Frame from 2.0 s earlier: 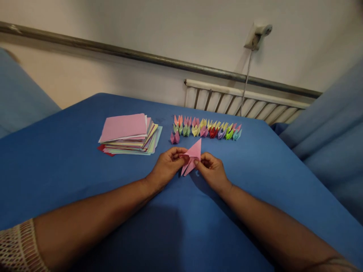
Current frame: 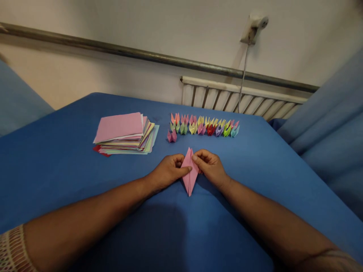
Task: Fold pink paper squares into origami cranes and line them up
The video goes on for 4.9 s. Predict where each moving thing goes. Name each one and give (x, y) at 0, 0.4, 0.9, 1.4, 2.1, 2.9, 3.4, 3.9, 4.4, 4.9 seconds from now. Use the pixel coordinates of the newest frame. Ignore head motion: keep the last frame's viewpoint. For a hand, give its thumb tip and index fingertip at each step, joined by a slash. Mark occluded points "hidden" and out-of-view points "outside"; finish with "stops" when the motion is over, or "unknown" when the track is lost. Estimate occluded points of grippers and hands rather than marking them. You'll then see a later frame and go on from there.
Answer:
partly folded pink origami paper: (189, 171) (190, 175) (191, 177) (184, 158) (187, 154) (188, 163) (191, 163) stops
left hand: (193, 169)/(191, 168) (195, 176)/(196, 171) (196, 177)/(196, 174) (186, 155)/(186, 154) (182, 152)/(179, 155) (180, 161)/(187, 155) (187, 169)/(194, 168) stops
right hand: (192, 155)/(195, 162) (194, 154)/(196, 163) (197, 152)/(196, 165) (189, 158)/(190, 165) (193, 154)/(196, 165) (196, 161)/(198, 166) (214, 154)/(212, 156) (208, 165)/(206, 166) (211, 166)/(208, 169) (210, 169)/(200, 160)

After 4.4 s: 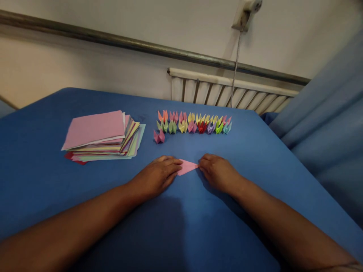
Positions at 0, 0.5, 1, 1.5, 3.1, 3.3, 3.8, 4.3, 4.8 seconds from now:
left hand: (178, 174)/(186, 170) (178, 175)/(187, 169) (179, 176)/(188, 169) (177, 176)/(185, 172) (182, 169)/(183, 167) (183, 169)/(183, 168) (184, 169)/(182, 168) (180, 168)/(183, 169) (180, 169)/(182, 169)
right hand: (203, 168)/(200, 171) (202, 171)/(191, 162) (202, 171)/(193, 168) (201, 172)/(193, 164) (201, 169)/(195, 170) (201, 168)/(194, 168) (204, 165)/(193, 165) (203, 166)/(191, 165) (198, 174)/(192, 164)

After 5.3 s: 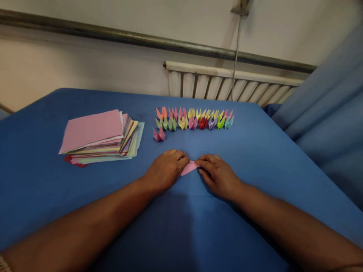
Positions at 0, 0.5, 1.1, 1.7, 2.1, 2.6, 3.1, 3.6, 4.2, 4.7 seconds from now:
partly folded pink origami paper: (188, 167) (188, 168) (188, 168) (188, 168) (188, 167) (188, 167) (188, 167) (186, 167) (179, 169) (178, 170)
left hand: (186, 166)/(187, 165) (186, 167)/(185, 169) (185, 167)/(185, 168) (185, 167)/(186, 169) (184, 168)/(186, 168) (184, 171)/(187, 169) (183, 172)/(187, 170) (179, 178)/(188, 168) (171, 185)/(181, 173) unknown
right hand: (201, 171)/(193, 163) (204, 170)/(196, 163) (206, 173)/(199, 164) (208, 175)/(198, 165) (206, 173)/(199, 162) (207, 174)/(200, 167) (199, 176)/(193, 164) (195, 171)/(192, 157) (188, 176)/(180, 169) (190, 176)/(183, 172)

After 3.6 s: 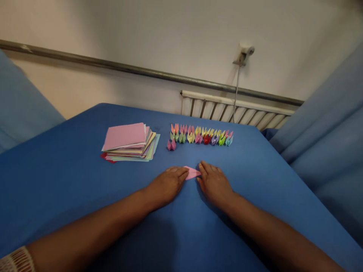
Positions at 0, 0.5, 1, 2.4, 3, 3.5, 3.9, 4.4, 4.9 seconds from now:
partly folded pink origami paper: (191, 173) (185, 174) (184, 175) (186, 173) stops
left hand: (185, 181)/(192, 174) (178, 186)/(186, 178) unknown
right hand: (198, 177)/(197, 166) (192, 180)/(186, 175) (193, 181)/(188, 177) (193, 186)/(184, 177) (192, 185)/(186, 180) (189, 183)/(184, 179) (189, 184)/(184, 178) (190, 186)/(185, 177) (192, 179)/(186, 177)

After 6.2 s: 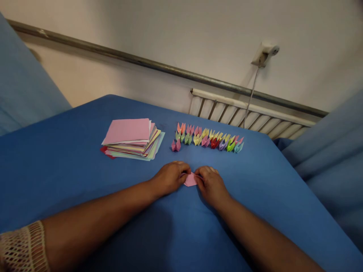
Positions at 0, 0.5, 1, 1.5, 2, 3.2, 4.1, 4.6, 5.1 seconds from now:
partly folded pink origami paper: (191, 179) (190, 178) (188, 178) (188, 173) (187, 170) (189, 172) (186, 170) (186, 172) (187, 173)
left hand: (186, 176)/(191, 176) (184, 174)/(185, 175) (184, 174)/(185, 173) (188, 172)/(185, 173) (184, 173)/(184, 174) (183, 173)/(185, 174) (184, 172)/(188, 167) (185, 172)/(185, 171) (186, 175)/(187, 175)
right hand: (196, 177)/(195, 178) (194, 178)/(195, 176) (192, 177)/(194, 174) (189, 172)/(188, 170) (190, 176)/(190, 176) (198, 175)/(198, 176) (191, 185)/(184, 181) (191, 189)/(183, 177) (190, 178)/(185, 176)

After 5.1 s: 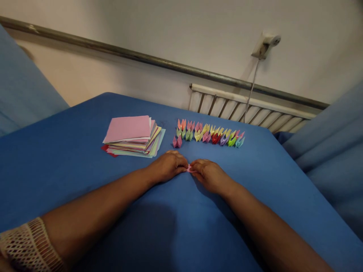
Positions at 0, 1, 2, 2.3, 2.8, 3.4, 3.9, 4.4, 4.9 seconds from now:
partly folded pink origami paper: (189, 168) (188, 169) (190, 169) (190, 169) (190, 157) (194, 156) (190, 164) (192, 157) (191, 163)
left hand: (188, 170)/(189, 171) (188, 168)/(187, 169) (190, 166)/(188, 165) (191, 168)/(189, 168) (193, 157)/(188, 158) (192, 158)/(188, 157) (190, 165)/(188, 157) (193, 158)/(188, 155) (192, 158)/(188, 164)
right hand: (192, 173)/(187, 172) (191, 170)/(190, 171) (192, 167)/(194, 166) (191, 168)/(194, 169) (189, 158)/(194, 161) (191, 159)/(191, 156) (191, 167)/(191, 161) (193, 159)/(195, 162) (194, 158)/(196, 164)

